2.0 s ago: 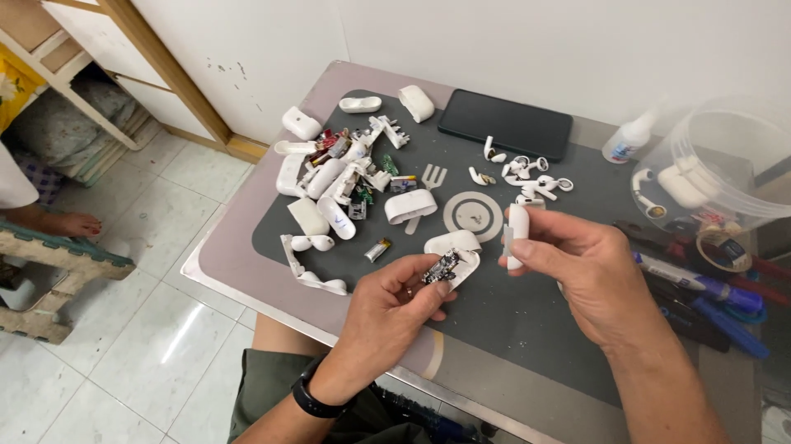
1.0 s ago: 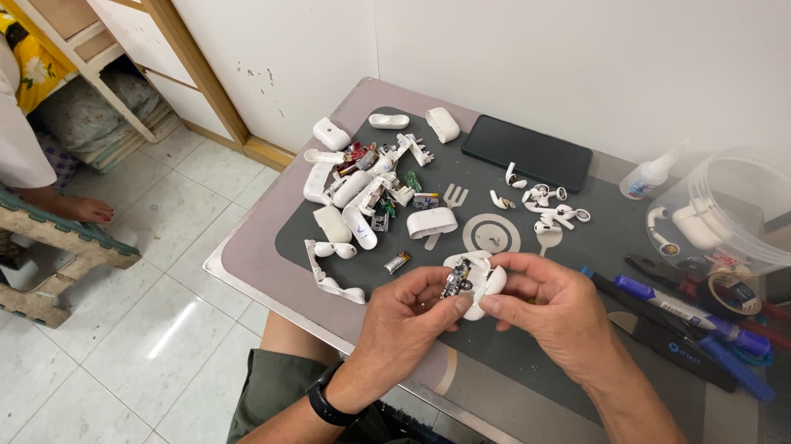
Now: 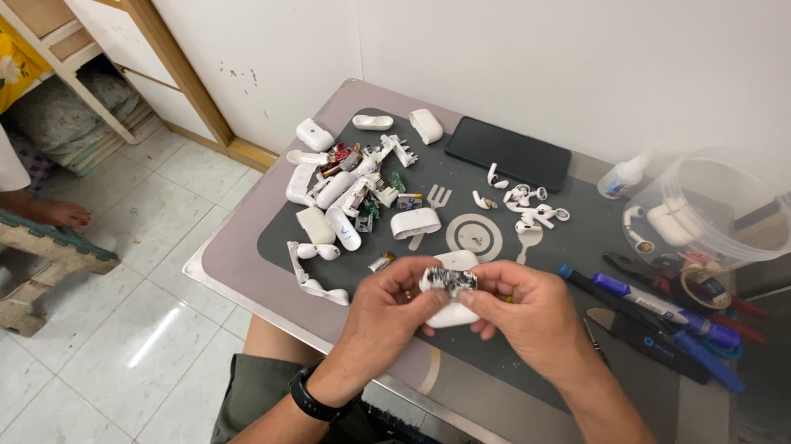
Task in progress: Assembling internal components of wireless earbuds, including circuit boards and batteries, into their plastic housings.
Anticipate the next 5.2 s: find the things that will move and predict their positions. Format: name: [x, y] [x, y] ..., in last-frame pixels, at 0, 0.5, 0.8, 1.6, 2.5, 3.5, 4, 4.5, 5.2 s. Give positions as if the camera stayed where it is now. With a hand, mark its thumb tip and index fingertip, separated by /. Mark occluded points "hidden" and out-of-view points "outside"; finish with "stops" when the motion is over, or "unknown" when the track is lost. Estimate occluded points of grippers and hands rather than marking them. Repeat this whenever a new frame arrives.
white case insert with circuit board: [450, 281] [466, 270] [461, 272] [459, 268] [461, 266] [541, 225] [534, 227] [536, 217] [490, 248]
white case lid with metal hinge: [452, 316] [442, 288] [438, 290] [437, 287] [443, 285] [519, 232] [511, 232] [511, 223] [472, 254]
left hand: [448, 293]/[451, 273] [445, 288]/[428, 248] [443, 289]/[438, 264] [441, 281]/[434, 270] [441, 287]/[436, 253] unknown
right hand: [461, 298]/[460, 281] [473, 296]/[465, 293] [469, 301]/[469, 264] [469, 295]/[467, 261] [481, 283]/[467, 265] [527, 243]/[526, 227] [522, 245]/[534, 225] [526, 242]/[529, 224] [502, 272]/[498, 239]

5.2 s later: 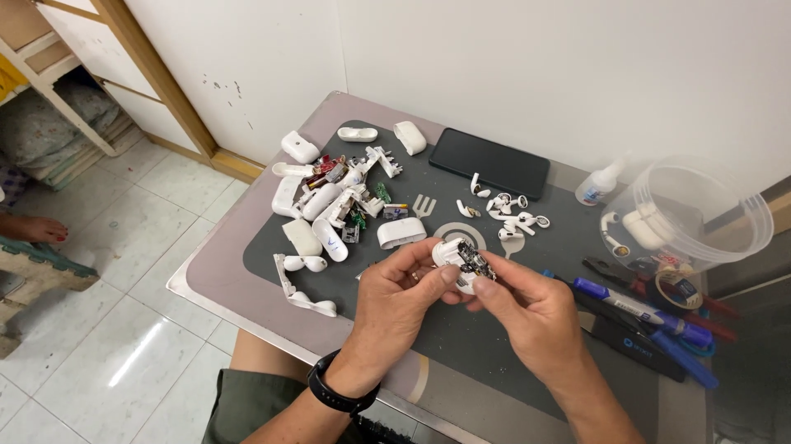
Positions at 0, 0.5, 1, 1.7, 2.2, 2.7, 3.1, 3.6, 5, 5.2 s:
white case insert with circuit board: [467, 261] [466, 262] [461, 258] [508, 239] [521, 234] [488, 260] [478, 270] [470, 273] hidden hidden
white case lid with metal hinge: [450, 268] [457, 278] [462, 276] [503, 262] [520, 258] [493, 283] [485, 292] [478, 296] [473, 292] [469, 284]
white charging case outer shell: [436, 279] [436, 279] [436, 279] [436, 279] [442, 273] [422, 241] [434, 245] [449, 254] [460, 268] [456, 264]
left hand: [455, 270]/[455, 249] [456, 275]/[452, 243] [458, 276]/[449, 251] [439, 240]/[438, 212] [428, 287]/[438, 251] [416, 268]/[407, 236] [422, 267]/[418, 236] [442, 283]/[432, 250] [470, 315]/[456, 253] [465, 308]/[449, 248]
right hand: [479, 285]/[475, 252] [493, 273]/[472, 253] [484, 274]/[469, 253] [532, 251]/[508, 244] [548, 243]/[521, 230] [508, 259]/[493, 250] [497, 266]/[478, 267] [488, 273]/[471, 275] [477, 272]/[465, 271] [477, 294]/[468, 252]

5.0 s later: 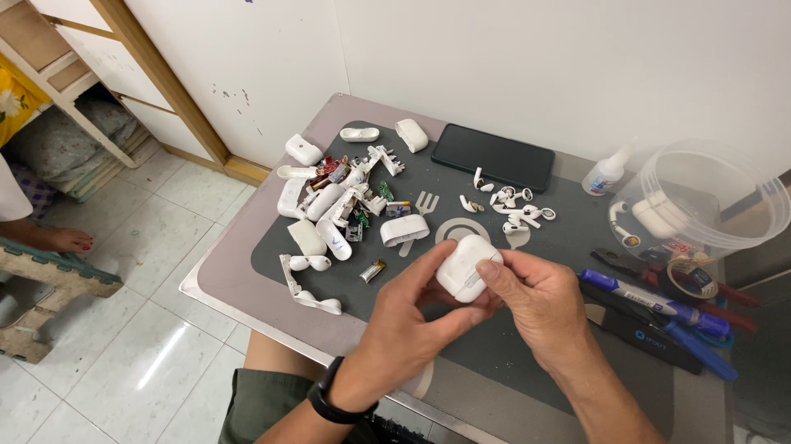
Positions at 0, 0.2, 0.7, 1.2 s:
white case lid with metal hinge: [477, 285] [472, 277] [474, 312] [470, 313]
white charging case outer shell: [465, 261] [460, 257] [471, 290] [467, 293]
left hand: [474, 308]/[459, 246] [468, 301]/[451, 241] [463, 339]/[470, 263] [456, 332]/[469, 269]
right hand: [481, 265]/[470, 264] [481, 287]/[472, 245] [478, 329]/[467, 265] [477, 328]/[470, 273]

